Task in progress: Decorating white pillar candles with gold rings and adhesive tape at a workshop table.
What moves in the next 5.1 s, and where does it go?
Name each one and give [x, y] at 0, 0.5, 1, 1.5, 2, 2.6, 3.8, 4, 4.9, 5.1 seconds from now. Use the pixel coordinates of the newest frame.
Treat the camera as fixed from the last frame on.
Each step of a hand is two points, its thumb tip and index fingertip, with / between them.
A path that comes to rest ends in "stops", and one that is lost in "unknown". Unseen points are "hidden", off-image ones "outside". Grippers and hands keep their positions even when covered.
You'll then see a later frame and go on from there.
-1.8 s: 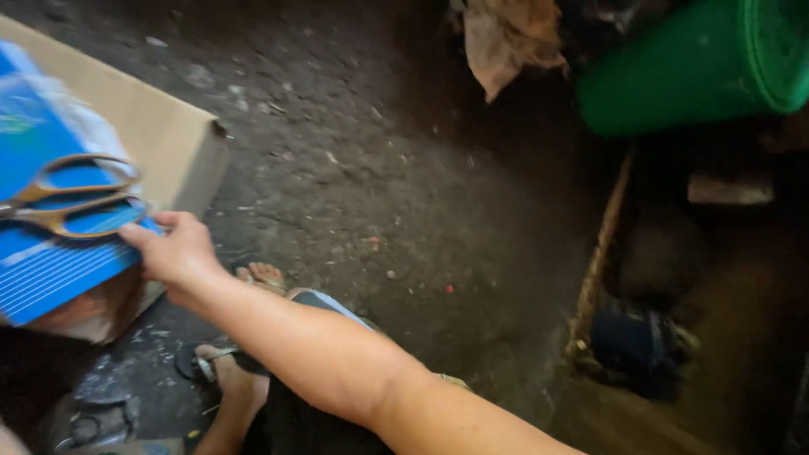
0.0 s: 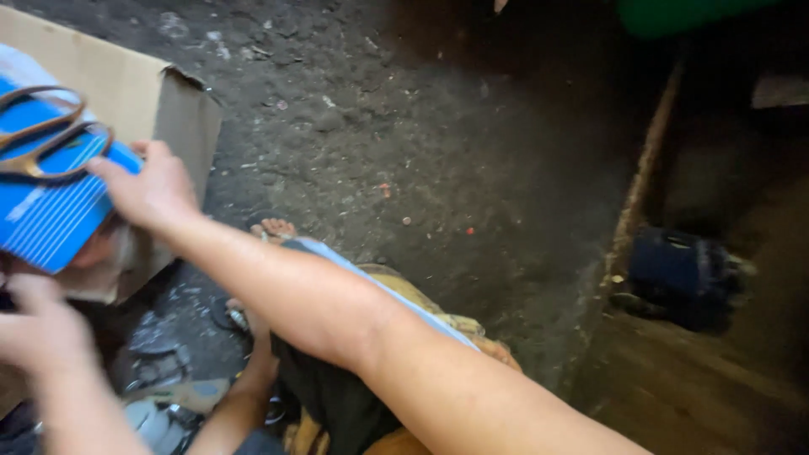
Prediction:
blue record book: [51, 177] outside stops
left hand: [18, 279]/[9, 277] outside outside outside outside outside unknown
right hand: [90, 159]/[134, 149] [130, 310]/[138, 297] [198, 346]/[184, 317] [212, 347]/[204, 320] [208, 377]/[200, 350] [204, 384]/[213, 373] outside outside outside outside

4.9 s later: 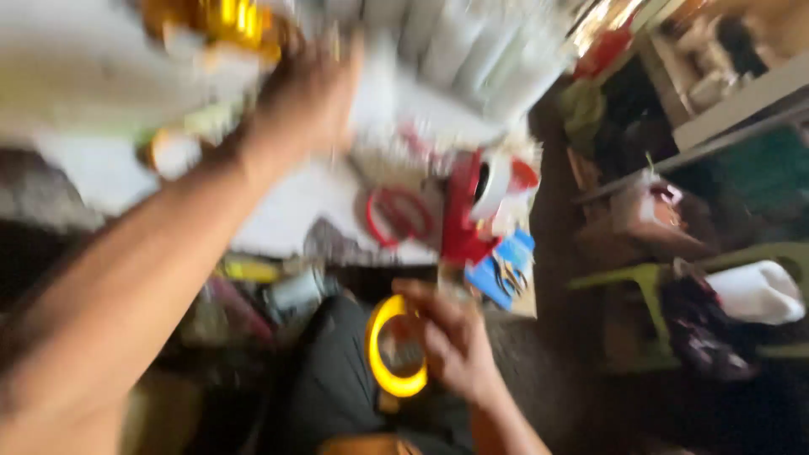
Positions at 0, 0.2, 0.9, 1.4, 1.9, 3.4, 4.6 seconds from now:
white candle in glass: [367, 95] [344, 136] [317, 195] [271, 234] [261, 232] [291, 237] [263, 245]
gold ring: [397, 345] [442, 325] [414, 256] [298, 218] [367, 146] [361, 146] [305, 215]
left hand: [349, 118]/[355, 62] [360, 188]/[337, 103] [340, 248]/[291, 177] [289, 281]/[240, 251] [278, 284]/[226, 265] [286, 267]/[258, 241] [233, 275]/[254, 255]
right hand: [415, 317]/[395, 289] [447, 299]/[436, 283] [410, 291]/[443, 230] [312, 256]/[326, 182] [377, 173]/[410, 125] [352, 186]/[382, 130] [319, 243]/[322, 224]

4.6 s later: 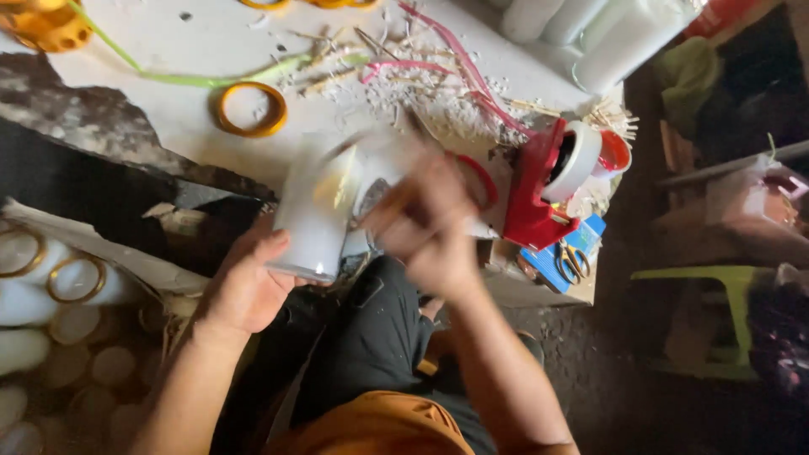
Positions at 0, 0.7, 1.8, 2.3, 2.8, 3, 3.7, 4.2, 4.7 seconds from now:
white candle in glass: [316, 209] [322, 192] [385, 137] [378, 139] [382, 150] [387, 148] stops
gold ring: [360, 183] [327, 235] [417, 94] [390, 110] [390, 116] [397, 116] stops
left hand: [286, 237]/[307, 217] [288, 187]/[336, 197] [421, 160]/[348, 54] [413, 164]/[370, 76] [385, 182]/[390, 62] [400, 184]/[349, 35] [402, 171]/[371, 61] [548, 290]/[549, 283] [525, 211]/[562, 248]
right hand: [373, 214]/[377, 194] [344, 291]/[359, 224] [431, 70]/[426, 53] [415, 86]/[397, 61] [450, 109]/[437, 80] [453, 118]/[444, 79] [475, 150]/[489, 90] [574, 204]/[589, 194] [585, 363]/[585, 407]

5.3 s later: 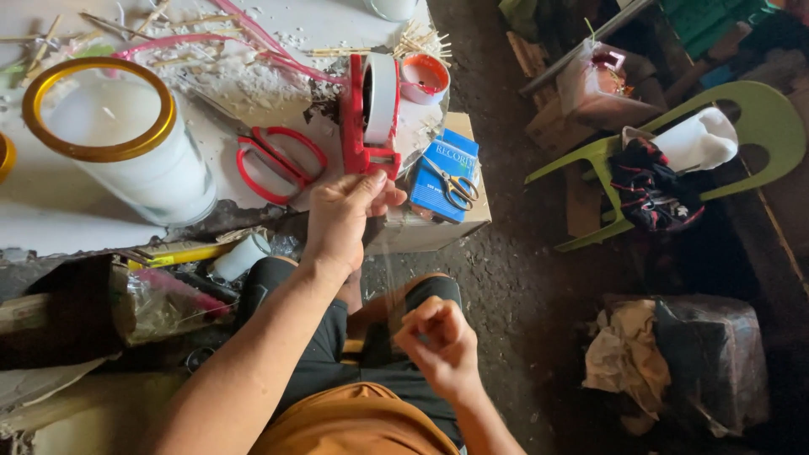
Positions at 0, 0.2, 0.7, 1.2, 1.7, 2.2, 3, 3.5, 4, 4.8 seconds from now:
white candle in glass: [124, 143] [124, 143] [124, 143] [124, 143] [147, 141] [142, 154] [120, 172] [115, 167] [124, 158] [114, 155]
gold ring: [99, 109] [99, 109] [99, 109] [99, 109] [128, 104] [123, 122] [96, 141] [87, 138] [94, 123] [87, 118]
strip of clear tape: [389, 265] [394, 255] [190, 209] [167, 157] [221, 171] [167, 75] [168, 141] [156, 130] hidden hidden
left hand: [382, 174]/[394, 186] [378, 177]/[394, 184] [55, 190]/[34, 189] [19, 88]/outside [199, 176]/[66, 41] [162, 199]/[115, 59] [142, 203]/[136, 94] [155, 238]/[80, 6] [181, 182]/[54, 78] [386, 236]/[368, 273]
right hand: [400, 333]/[421, 328] [404, 321]/[418, 309] [309, 198]/[300, 196] [285, 186]/[266, 172] [268, 227]/[268, 191] [205, 97]/[222, 109] [200, 158]/[202, 162] [163, 158]/[110, 34] [157, 92]/[129, 51] [390, 137]/[403, 114]

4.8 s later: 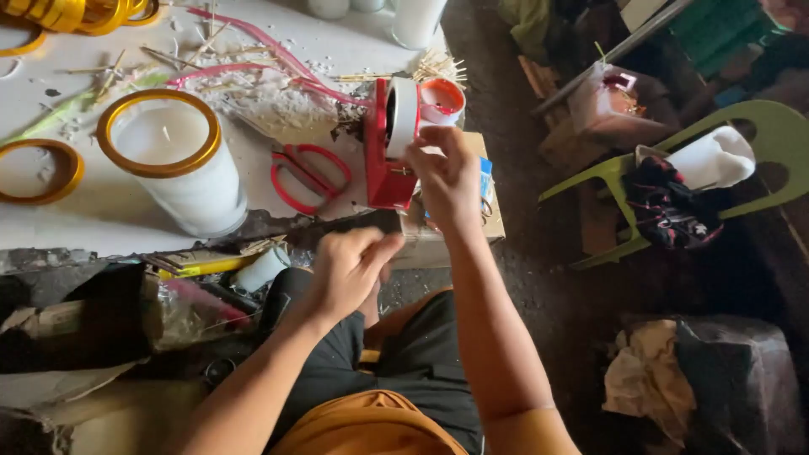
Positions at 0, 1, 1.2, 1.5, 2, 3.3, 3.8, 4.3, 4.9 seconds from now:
white candle in glass: [177, 164] [177, 164] [177, 164] [177, 164] [177, 164] [181, 170] [163, 189] [159, 181] [174, 172]
gold ring: [158, 133] [158, 133] [158, 133] [158, 133] [158, 133] [167, 146] [141, 160] [142, 153] [160, 147]
strip of clear tape: hidden [392, 290] [396, 289] [356, 264] [205, 188] [216, 117] [213, 163] [196, 135] hidden
left hand: [405, 241]/[387, 276] [398, 187]/[408, 197] [395, 193]/[407, 200] [290, 221]/[300, 214] [71, 159]/[69, 154] [200, 209]/[155, 104] [201, 195]/[168, 113] [193, 204]/[185, 115] [201, 198]/[124, 95]
right hand: [408, 152]/[420, 131] [400, 373]/[418, 376] [408, 367]/[423, 370] [419, 311]/[430, 298] [321, 207]/[309, 206] [240, 128]/[249, 143] [243, 178]/[244, 162] [194, 141]/[211, 116] [220, 109]/[198, 90]

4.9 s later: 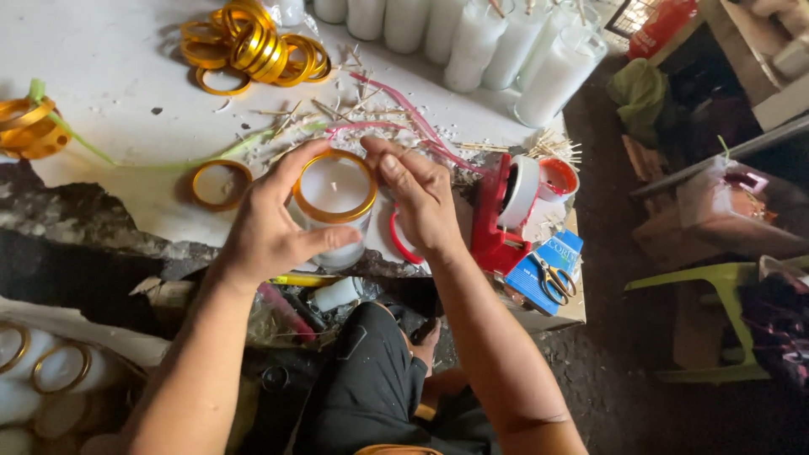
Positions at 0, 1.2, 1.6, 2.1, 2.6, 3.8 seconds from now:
white candle in glass: [335, 206] [278, 273] outside outside outside hidden
gold ring: [335, 186] [272, 273] outside outside outside hidden
left hand: [355, 233]/[324, 143] [324, 296]/[227, 243] outside outside outside [449, 92]/[432, 43]
right hand: [385, 163]/[368, 143] [424, 379]/[425, 373] [421, 390]/[421, 380] [417, 407]/[424, 405] [422, 397]/[431, 399] [412, 232]/[407, 226]

